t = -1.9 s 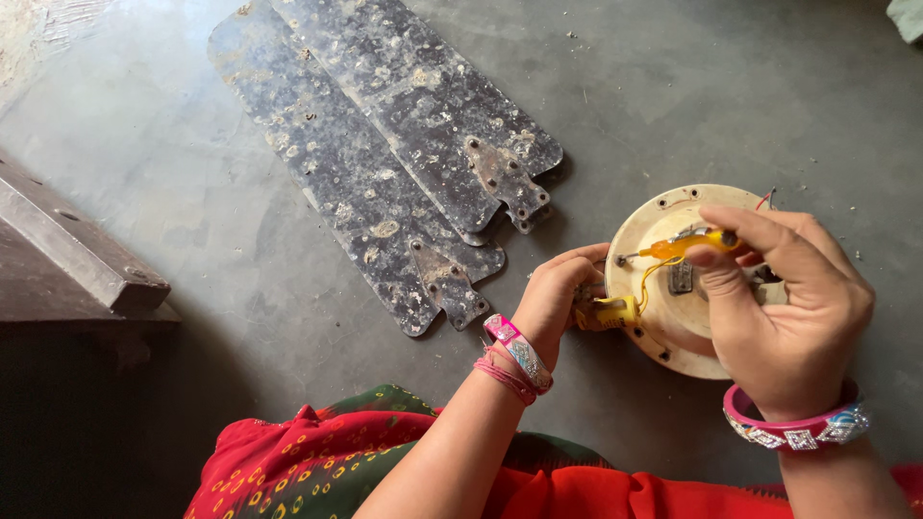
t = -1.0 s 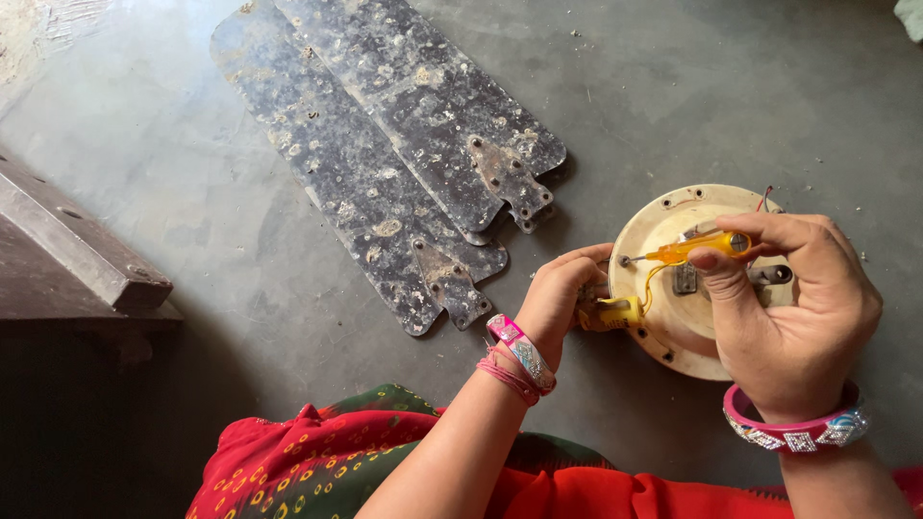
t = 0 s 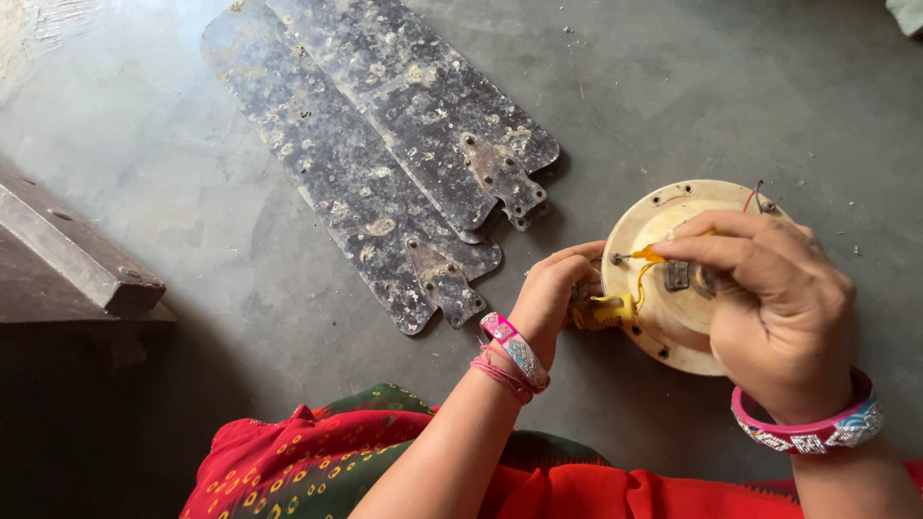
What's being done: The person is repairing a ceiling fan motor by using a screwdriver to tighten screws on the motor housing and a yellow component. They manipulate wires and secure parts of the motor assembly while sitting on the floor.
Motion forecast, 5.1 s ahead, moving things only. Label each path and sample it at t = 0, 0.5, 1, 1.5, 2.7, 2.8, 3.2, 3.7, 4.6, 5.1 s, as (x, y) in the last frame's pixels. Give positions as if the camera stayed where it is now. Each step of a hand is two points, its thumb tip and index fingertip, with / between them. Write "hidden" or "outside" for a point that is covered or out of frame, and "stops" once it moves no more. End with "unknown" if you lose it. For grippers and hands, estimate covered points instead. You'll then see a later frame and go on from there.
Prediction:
yellow tester screwdriver: (656, 252) (701, 243) (689, 243) (692, 243) (704, 240) (701, 240) (693, 246) (689, 247) (698, 245) (699, 245)
right hand: (714, 257)/(678, 242) (711, 244)/(746, 228) (693, 243)/(730, 231) (696, 242)/(733, 230) (715, 244)/(757, 232) (706, 246)/(749, 232) (695, 242)/(735, 230) (695, 241)/(726, 227) (711, 248)/(746, 231) (710, 247)/(745, 233)

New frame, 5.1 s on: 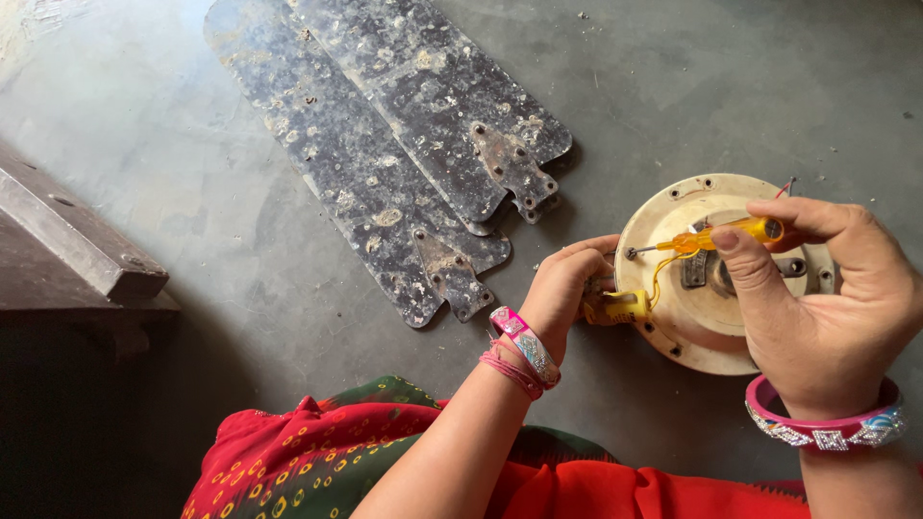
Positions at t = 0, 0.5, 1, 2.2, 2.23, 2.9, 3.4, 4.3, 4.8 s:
right hand: (725, 240)/(761, 226) (713, 237)/(749, 224) (740, 229)/(765, 220) (739, 243)/(733, 223) (740, 240)/(741, 218) (720, 250)/(763, 228) (712, 237)/(755, 221) (717, 243)/(756, 230) (707, 237)/(749, 228)

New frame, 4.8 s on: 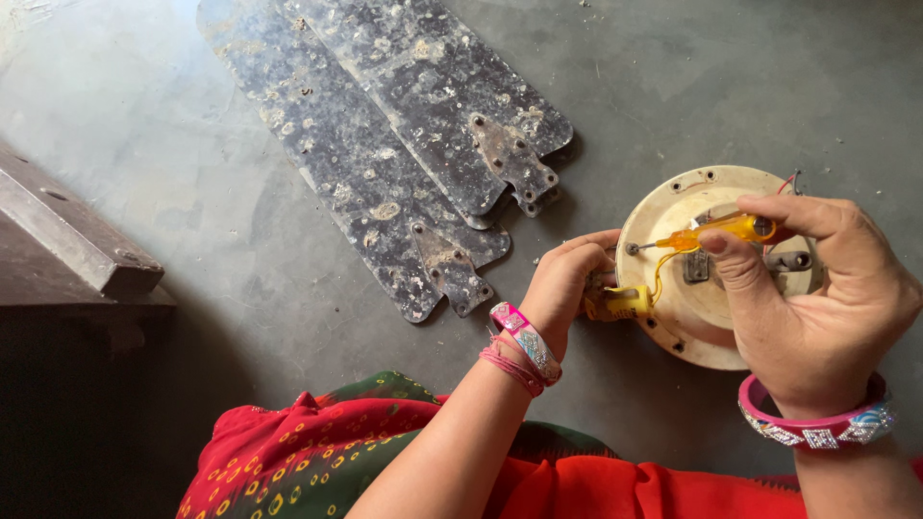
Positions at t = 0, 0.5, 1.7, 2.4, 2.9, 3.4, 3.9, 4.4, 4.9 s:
yellow tester screwdriver: (707, 235) (705, 236) (724, 231) (715, 237) (709, 238) (732, 226) (713, 236) (697, 234) (719, 237)
right hand: (709, 230)/(752, 220) (708, 238)/(746, 219) (719, 231)/(771, 215) (706, 231)/(753, 216) (703, 233)/(747, 221) (743, 219)/(773, 203) (706, 242)/(755, 222) (723, 225)/(726, 212) (720, 246)/(780, 226)

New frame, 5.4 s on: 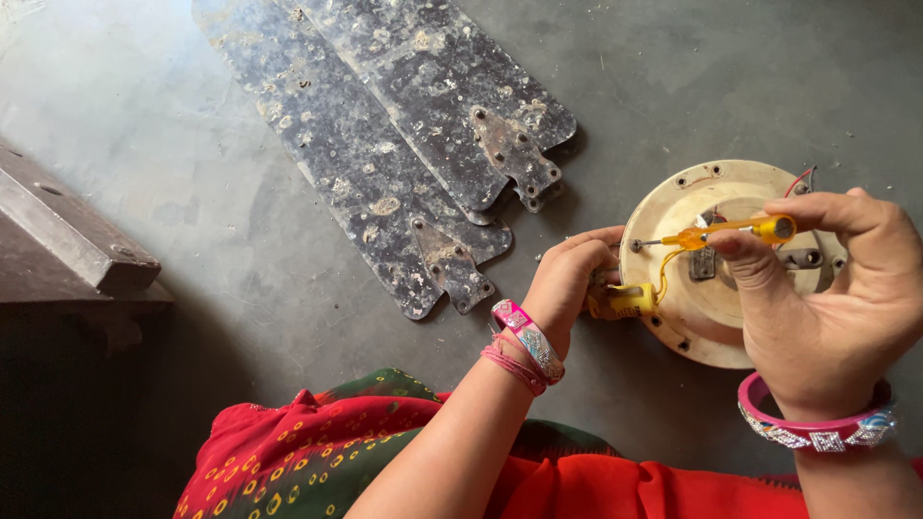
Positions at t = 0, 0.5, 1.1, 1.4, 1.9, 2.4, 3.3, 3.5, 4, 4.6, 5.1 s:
yellow tester screwdriver: (721, 232) (692, 240) (716, 232) (714, 234) (733, 232) (714, 235) (718, 230) (690, 242) (835, 213) (733, 230) (708, 235)
left hand: (609, 260)/(639, 237) (607, 261)/(637, 238) (608, 262)/(642, 237) (610, 262)/(641, 239) (611, 263)/(642, 239) (611, 262)/(644, 239) (611, 261)/(642, 238) (611, 258)/(641, 237) (633, 257)/(636, 232) (615, 255)/(625, 220) (619, 261)/(624, 219)
right hand: (716, 242)/(782, 236) (734, 232)/(729, 230) (723, 238)/(778, 223) (722, 235)/(766, 220) (779, 232)/(801, 214) (736, 222)/(755, 224) (735, 218)/(761, 212) (721, 237)/(717, 238) outside/(904, 218) (736, 235)/(785, 208) (709, 230)/(749, 209)

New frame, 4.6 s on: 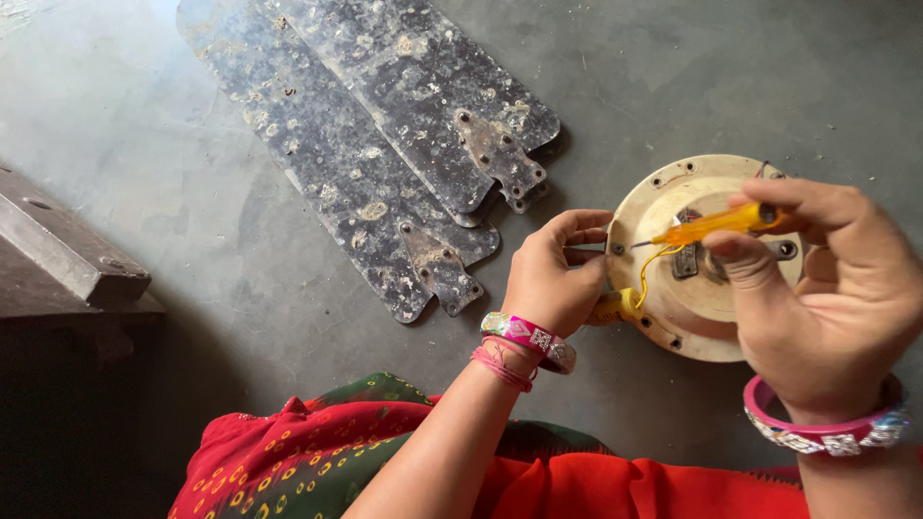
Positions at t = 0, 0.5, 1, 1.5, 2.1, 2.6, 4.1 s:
yellow tester screwdriver: (710, 228) (686, 233) (687, 237) (608, 277) (622, 265) (601, 268) (600, 258)
round cream fan motor with yellow capacitor: (714, 258) (711, 259) (719, 260) (690, 248) (689, 247) (689, 242) (687, 237)
long metal screw: (617, 249) (617, 252) (622, 252) (594, 262) (602, 252) (601, 256) (604, 245)
left hand: (598, 256)/(608, 221) (603, 261)/(607, 220) (607, 261)/(610, 222) (580, 227)/(606, 233) (583, 231)/(607, 233) (583, 228)/(609, 226) (578, 224)/(611, 220)
right hand: (712, 233)/(757, 205) (686, 228)/(723, 207) (683, 236)/(724, 211) (667, 285)/(618, 245) (650, 276)/(653, 253) (615, 292)/(639, 264) (626, 268)/(602, 248)

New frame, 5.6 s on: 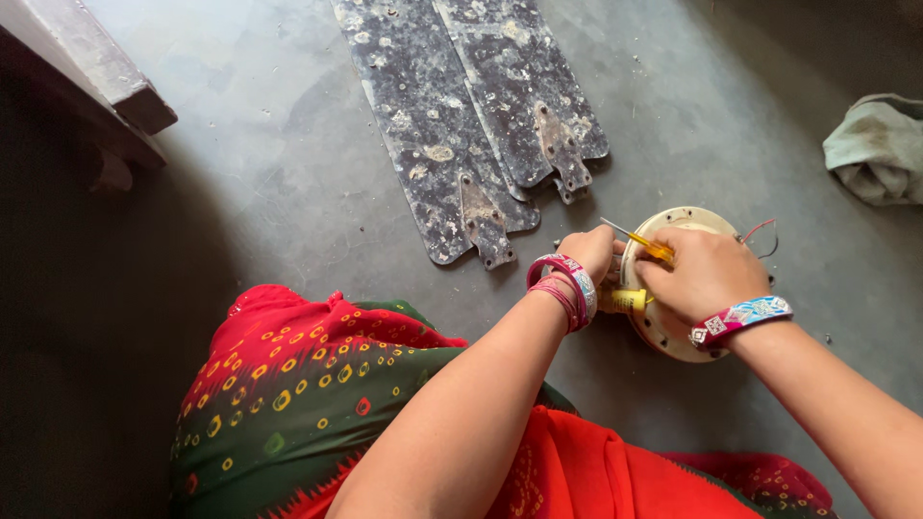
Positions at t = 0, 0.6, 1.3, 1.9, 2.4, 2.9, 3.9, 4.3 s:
yellow tester screwdriver: (646, 244) (644, 242) (651, 235) (645, 245) (667, 231) (659, 246) (645, 243) (749, 291)
round cream fan motor with yellow capacitor: (691, 284) (692, 285) (683, 282) (686, 283) (685, 284) (687, 283) (682, 281) (672, 296)
long metal screw: hidden hidden hidden hidden (653, 244) (642, 258) (689, 271) (710, 277)
left hand: (606, 235)/(633, 249) (605, 236)/(629, 250) (600, 234)/(627, 247) (603, 235)/(629, 250) (601, 236)/(627, 248) (605, 236)/(629, 248) (606, 234)/(623, 243) (601, 247)/(610, 255)
right hand: (643, 266)/(645, 251) (652, 267)/(638, 250) (637, 254)/(650, 240) (640, 263)/(645, 250) (662, 245)/(655, 223) (648, 258)/(653, 238) (630, 262)/(647, 254) (712, 284)/(720, 274)

